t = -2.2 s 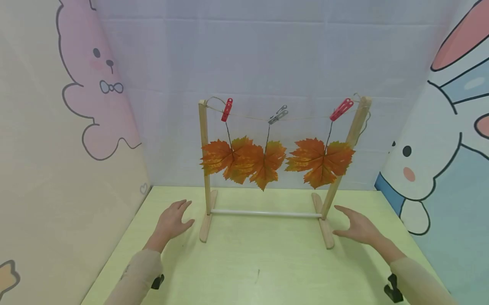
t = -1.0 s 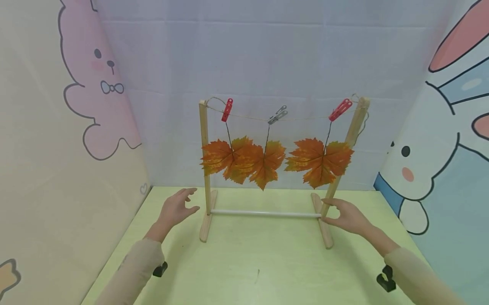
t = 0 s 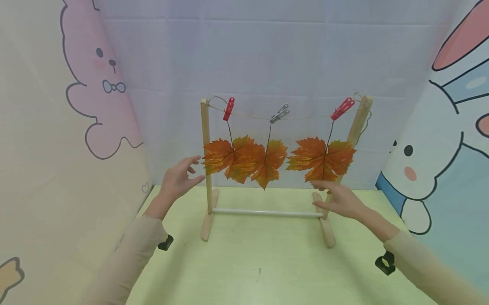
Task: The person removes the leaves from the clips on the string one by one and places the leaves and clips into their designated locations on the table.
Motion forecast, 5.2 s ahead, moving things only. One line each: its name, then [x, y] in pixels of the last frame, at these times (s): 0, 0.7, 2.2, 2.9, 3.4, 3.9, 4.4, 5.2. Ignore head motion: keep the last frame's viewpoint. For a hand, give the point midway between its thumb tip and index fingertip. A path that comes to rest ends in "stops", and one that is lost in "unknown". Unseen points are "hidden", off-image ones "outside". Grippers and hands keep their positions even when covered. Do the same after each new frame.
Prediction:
left hand: [201, 168] [209, 152] [227, 132] [230, 130] stops
right hand: [311, 194] [312, 181] [305, 176] [288, 149] [268, 132] [253, 114] [238, 109] [232, 105]

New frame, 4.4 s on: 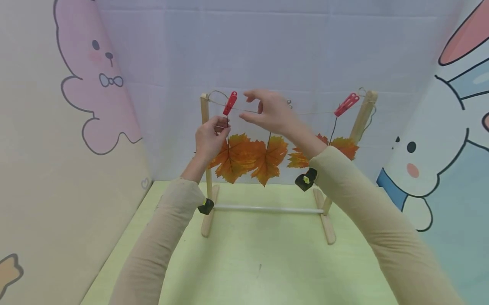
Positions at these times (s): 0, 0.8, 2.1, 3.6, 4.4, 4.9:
orange maple leaf: [231, 157] [234, 156] [232, 155] [223, 164] [217, 170] [212, 174]
red clothespin: [230, 103] [233, 104] [232, 106] [243, 95] [253, 107] [258, 117]
left hand: [228, 125] [231, 125] [230, 126] [223, 135] [217, 140] [212, 145]
right hand: [239, 105] [233, 100] [231, 99] [244, 92] [256, 107] [260, 119]

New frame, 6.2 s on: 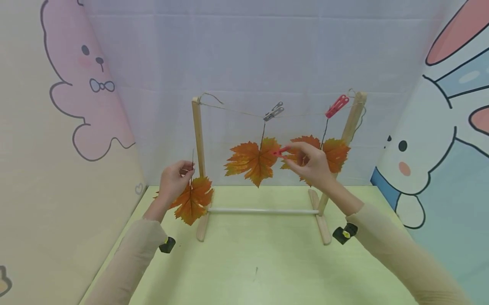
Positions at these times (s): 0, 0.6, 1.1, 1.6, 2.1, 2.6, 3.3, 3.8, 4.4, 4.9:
orange maple leaf: [191, 199] [185, 216] [184, 227] [184, 233] [182, 240] [183, 245] [186, 248] [183, 250] [177, 254] [176, 258]
red clothespin: [280, 152] [293, 169] [299, 180] [305, 192] [306, 201] [305, 207] [306, 213] [306, 220] [310, 230] [312, 236]
left hand: [193, 169] [190, 183] [193, 191] [194, 197] [195, 205] [197, 212] [198, 216] [191, 218] [188, 226] [187, 230]
right hand: [284, 154] [298, 171] [302, 181] [308, 194] [309, 202] [308, 208] [308, 214] [309, 221] [312, 231] [313, 237]

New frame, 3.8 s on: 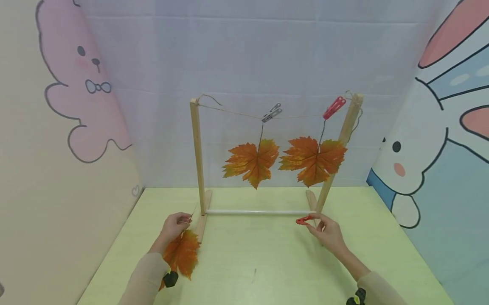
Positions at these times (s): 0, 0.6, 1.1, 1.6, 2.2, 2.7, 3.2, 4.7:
orange maple leaf: [181, 252] [175, 257] [174, 260] [173, 262] [173, 262] [173, 262] [173, 262] [173, 266]
red clothespin: [304, 220] [308, 231] [310, 236] [309, 239] stops
left hand: [189, 220] [185, 228] [185, 233] [185, 235] [185, 236] [185, 236] [184, 236] [188, 213]
right hand: [307, 222] [310, 231] [311, 237] [312, 241] [312, 242] [312, 243] [311, 243] [310, 237]

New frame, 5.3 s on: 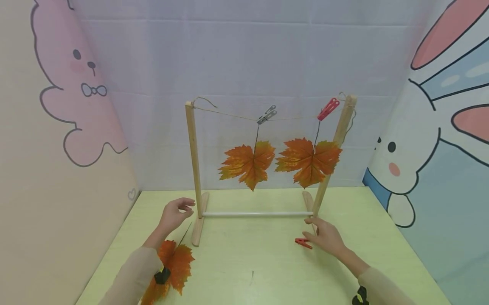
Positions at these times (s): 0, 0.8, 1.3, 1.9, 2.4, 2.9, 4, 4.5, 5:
left hand: [192, 207] [203, 193] [210, 181] [215, 167] [223, 153] [231, 142] [254, 135] [258, 139] [258, 140]
right hand: [303, 228] [299, 204] [295, 188] [295, 176] [294, 170] [292, 165] [287, 163] [284, 144] [278, 122]

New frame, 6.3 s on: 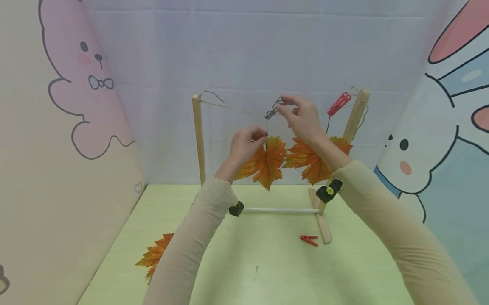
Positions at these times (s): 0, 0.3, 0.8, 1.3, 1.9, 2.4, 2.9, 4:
orange maple leaf: [264, 162] [266, 161] [266, 160] [264, 163] [263, 169] [254, 177] [245, 184] [226, 205]
gray clothespin: [274, 109] [273, 110] [273, 111] [275, 107] [282, 100] [288, 104] [295, 121] [297, 164]
left hand: [267, 137] [267, 138] [266, 139] [266, 142] [264, 146] [257, 151] [247, 157] [230, 176]
right hand: [277, 102] [276, 104] [277, 105] [280, 101] [286, 95] [292, 100] [298, 119] [300, 165]

